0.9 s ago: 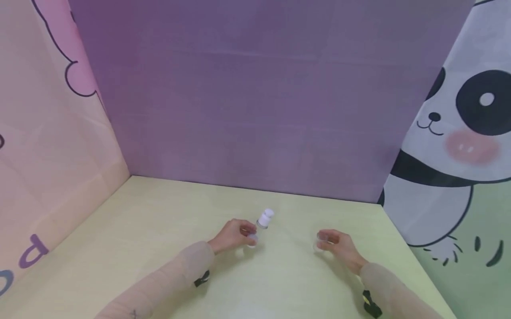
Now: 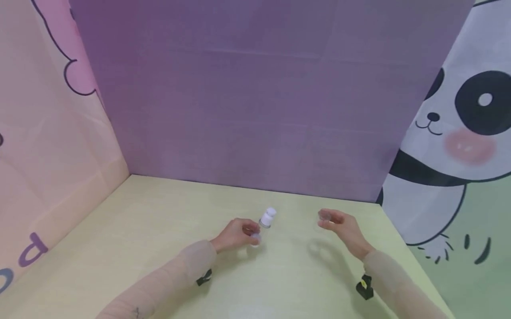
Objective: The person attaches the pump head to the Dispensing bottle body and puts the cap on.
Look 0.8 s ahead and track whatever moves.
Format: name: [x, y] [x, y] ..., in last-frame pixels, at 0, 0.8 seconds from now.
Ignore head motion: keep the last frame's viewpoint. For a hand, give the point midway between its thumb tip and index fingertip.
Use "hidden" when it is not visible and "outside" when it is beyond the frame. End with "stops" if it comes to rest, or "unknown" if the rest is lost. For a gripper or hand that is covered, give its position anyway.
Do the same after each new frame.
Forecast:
clear dispensing bottle body: [260, 231] [270, 235]
clear plastic cap: [323, 221] [301, 202]
left hand: [261, 234] [272, 237]
right hand: [320, 214] [299, 196]

